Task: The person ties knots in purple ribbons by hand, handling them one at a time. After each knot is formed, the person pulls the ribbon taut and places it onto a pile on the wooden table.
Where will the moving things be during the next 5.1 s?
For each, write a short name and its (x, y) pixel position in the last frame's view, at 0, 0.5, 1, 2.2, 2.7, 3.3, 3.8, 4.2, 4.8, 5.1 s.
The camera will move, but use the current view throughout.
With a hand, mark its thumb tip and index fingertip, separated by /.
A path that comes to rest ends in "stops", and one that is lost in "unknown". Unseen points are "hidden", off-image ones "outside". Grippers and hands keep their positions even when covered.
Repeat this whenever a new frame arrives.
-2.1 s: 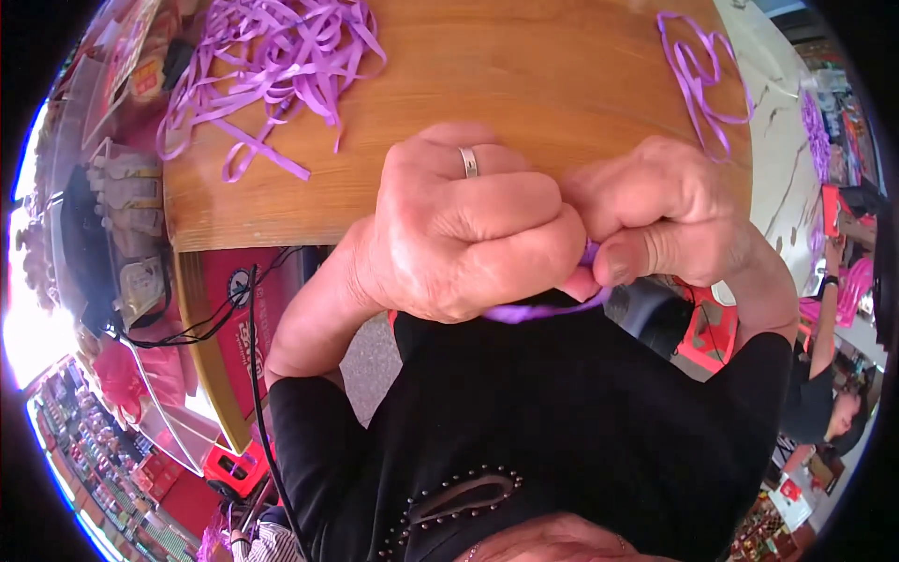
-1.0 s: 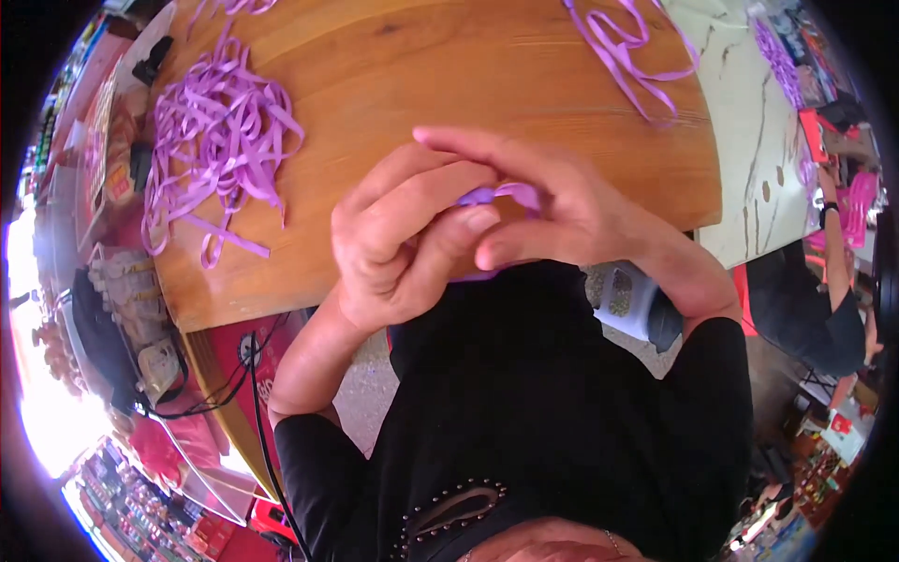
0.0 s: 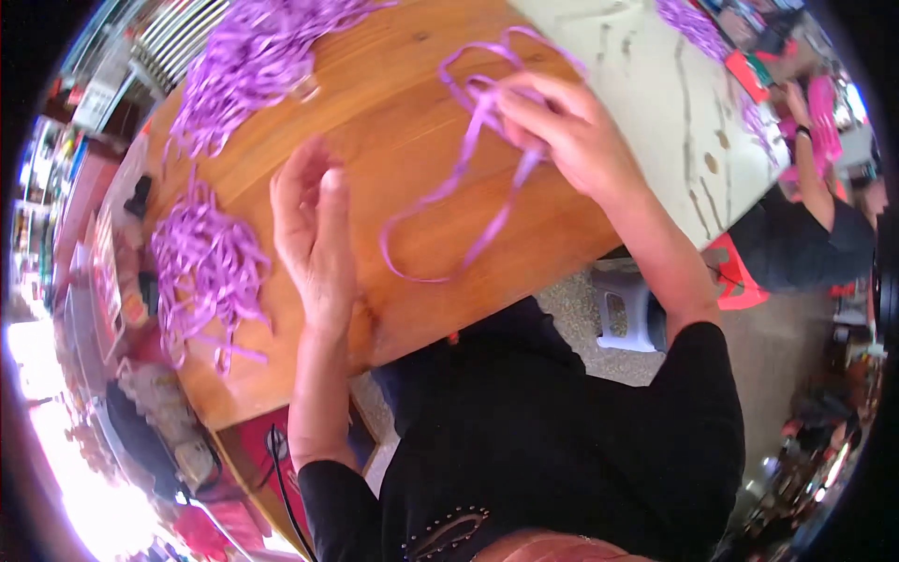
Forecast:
purple ribbon with clasp: (457, 176) (521, 161) (547, 156) (566, 111) stops
purple ribbon with clasp: hidden hidden hidden (152, 183) (385, 105) (357, 190) (391, 199) (302, 228) (317, 238) (318, 238)
left hand: (339, 175)/(328, 147) (394, 196)/(388, 179) (355, 198)/(352, 190) (151, 196)/(149, 192) (336, 111)/(341, 69) (262, 220)/(249, 194) (407, 189)/(415, 177) (385, 179)/(388, 175) (403, 193)/(400, 188) (403, 181)/(400, 178)
right hand: (503, 105)/(489, 109) (501, 104)/(498, 90) (529, 94)/(521, 73) (465, 181)/(452, 169) (427, 133)/(369, 94) (493, 152)/(477, 140) (435, 180)/(418, 164) (440, 155)/(425, 129) (448, 174)/(428, 168) (442, 204)/(431, 198)

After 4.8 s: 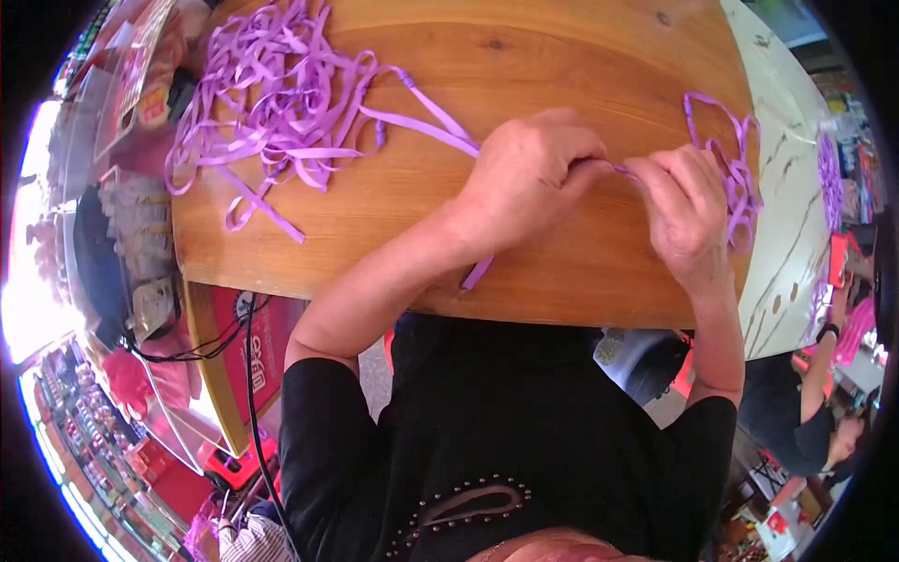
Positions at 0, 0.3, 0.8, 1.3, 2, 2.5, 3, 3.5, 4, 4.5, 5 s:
purple ribbon with clasp: (457, 136) (457, 136) (449, 141) (456, 141) (451, 140) (447, 136) (457, 137) (467, 142) (466, 144) (474, 140) (540, 153)
left hand: (596, 164)/(594, 155) (607, 154)/(604, 148) (596, 126)/(600, 122) (596, 140)/(594, 129) (588, 138)/(591, 138) (576, 135)/(578, 132) (578, 131)/(576, 118) (592, 138)/(592, 124) (582, 136)/(584, 127) (599, 149)/(602, 141) (598, 155)/(603, 143)
right hand: (645, 180)/(641, 164) (626, 205)/(620, 191) (633, 144)/(620, 102) (613, 143)/(606, 116) (620, 149)/(606, 127) (620, 137)/(627, 117) (621, 140)/(632, 129) (656, 157)/(643, 146) (634, 145)/(629, 135) (640, 148)/(645, 139) (650, 147)/(648, 137)

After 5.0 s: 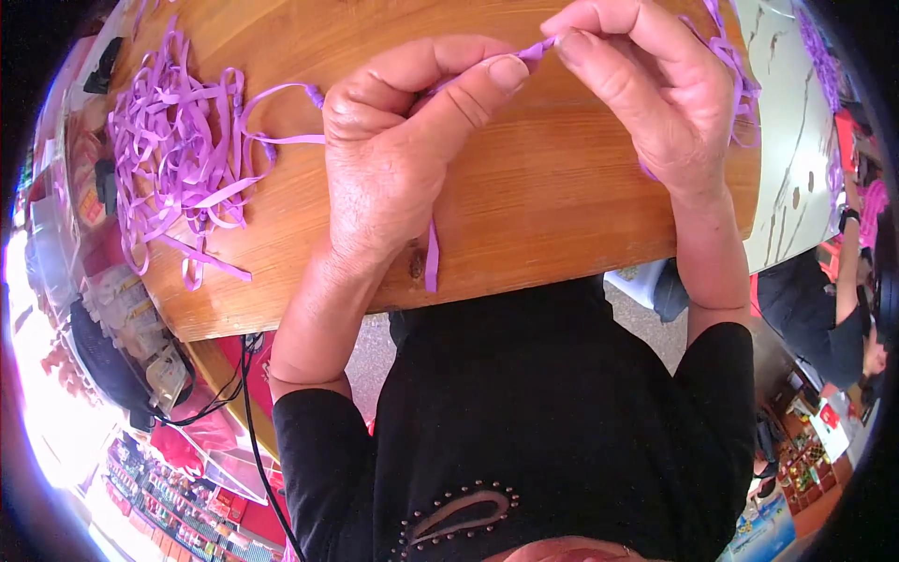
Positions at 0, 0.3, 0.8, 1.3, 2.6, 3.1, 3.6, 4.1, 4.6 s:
purple ribbon with clasp: (421, 105) (433, 97) (421, 93) (423, 157) (542, 80) (532, 101) (515, 32) (589, 146) (570, 148)
left hand: (509, 76)/(512, 56) (510, 81)/(515, 65) (485, 76)/(482, 64) (461, 61)/(467, 50) (97, 103)/(123, 58) (425, 53)/(370, 3) (405, 33)/outside (594, 80)/(598, 68) (574, 76)/(575, 73)
right hand: (582, 41)/(572, 27) (554, 77)/(547, 2) (586, 59)/(577, 33) (592, 52)/(584, 2) (681, 138)/(657, 112) (591, 142)/(588, 106) (625, 107)/(632, 77) (625, 94)/(642, 51) (608, 122)/(619, 63)

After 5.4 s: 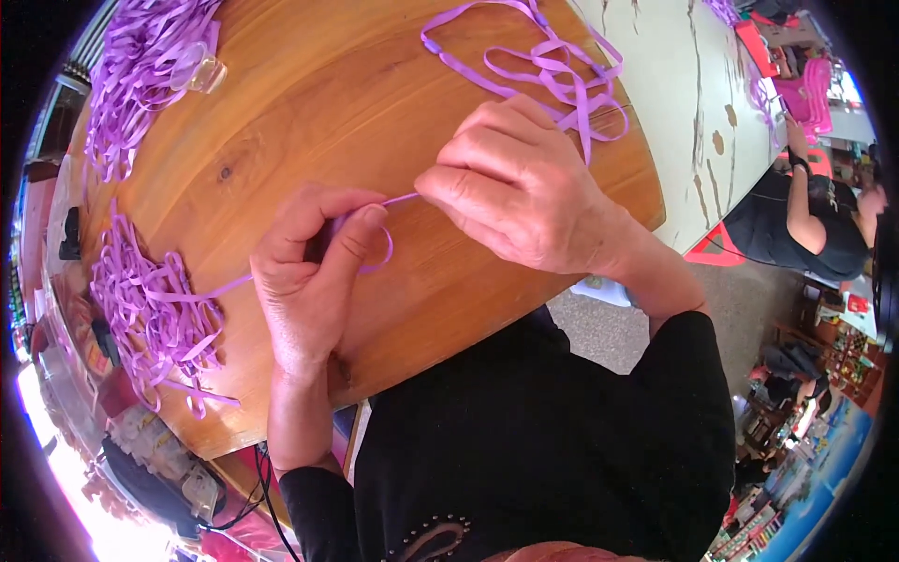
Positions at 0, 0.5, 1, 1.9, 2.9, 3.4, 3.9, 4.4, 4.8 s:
purple ribbon with clasp: (382, 250) (390, 259) (353, 231) (387, 265) (378, 284) (352, 245) (372, 295) (377, 291) (383, 290)
left hand: (374, 213)/(373, 202) (371, 212)/(362, 195) (375, 198)/(366, 181) (382, 202)/(385, 193) (376, 203)/(378, 195) (385, 222)/(382, 202) (362, 208)/(365, 192) (360, 210)/(368, 192) (367, 201)/(381, 187)
right hand: (454, 198)/(437, 185) (408, 222)/(371, 205) (407, 192)/(371, 171) (417, 192)/(391, 182) (373, 207)/(371, 189) (407, 182)/(397, 193) (386, 204)/(383, 179) (408, 202)/(391, 177) (409, 188)/(393, 177)

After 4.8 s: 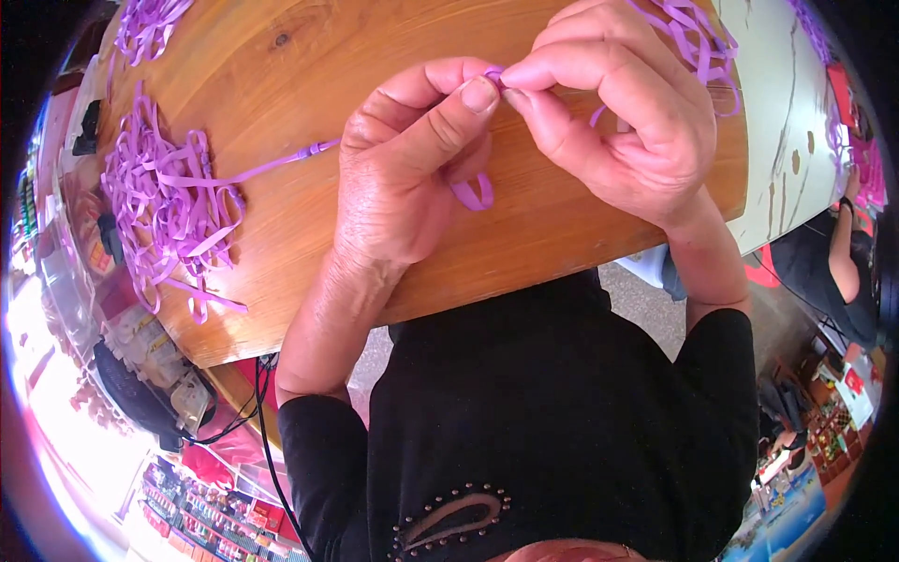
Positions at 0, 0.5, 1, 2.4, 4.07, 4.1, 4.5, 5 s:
purple ribbon with clasp: (478, 194) (465, 196) (472, 186) (392, 124) (251, 193) (248, 191) (388, 126) (359, 110)
left hand: (476, 83)/(493, 73) (501, 106)/(501, 80) (490, 99)/(496, 85) (464, 94)/(462, 91) (351, 227)/(352, 210) (353, 229)/(351, 212) (217, 251)/(206, 247) (143, 300)/(138, 294)
right hand: (551, 75)/(548, 50) (577, 111)/(581, 100) (523, 113)/(507, 44) (539, 96)/(536, 73) (405, 228)/(359, 216) (413, 231)/(370, 221) (727, 57)/(731, 43) (807, 81)/(803, 66)

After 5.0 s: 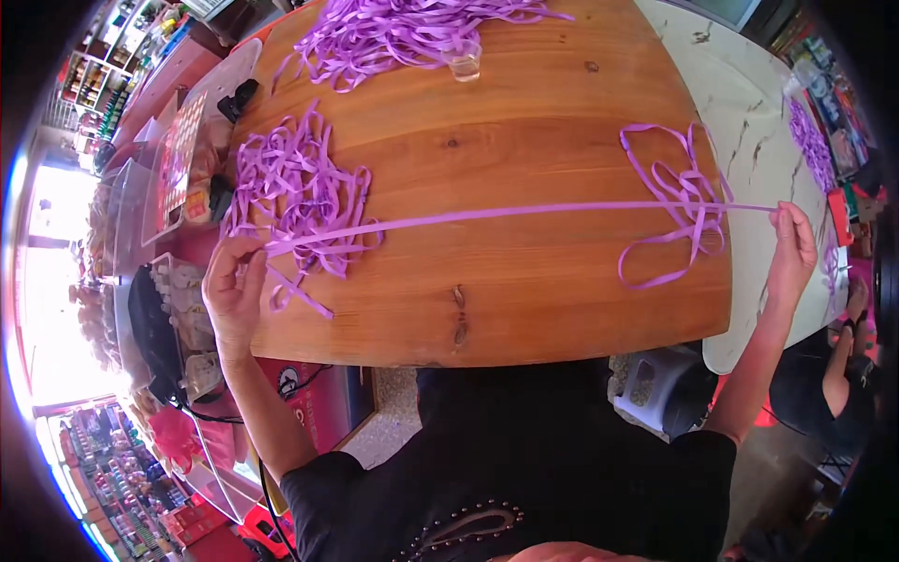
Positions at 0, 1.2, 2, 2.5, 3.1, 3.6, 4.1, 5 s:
purple ribbon with clasp: (513, 209) (507, 255) (516, 239) (520, 242) (525, 242) (525, 244) (524, 228) (544, 202)
left hand: (257, 253)/(258, 246) (377, 199)/(407, 188) (510, 251)/(509, 246) (519, 255)/(517, 246) (525, 253)/(522, 252) (528, 255)/(522, 256) (513, 243)/(524, 249) (495, 224)/(515, 218)
right hand: (781, 214)/(779, 203) (678, 172)/(674, 137) (531, 242)/(528, 221) (529, 246)/(526, 229) (533, 247)/(532, 228) (532, 254)/(530, 235) (531, 269)/(512, 198) (585, 199)/(574, 183)

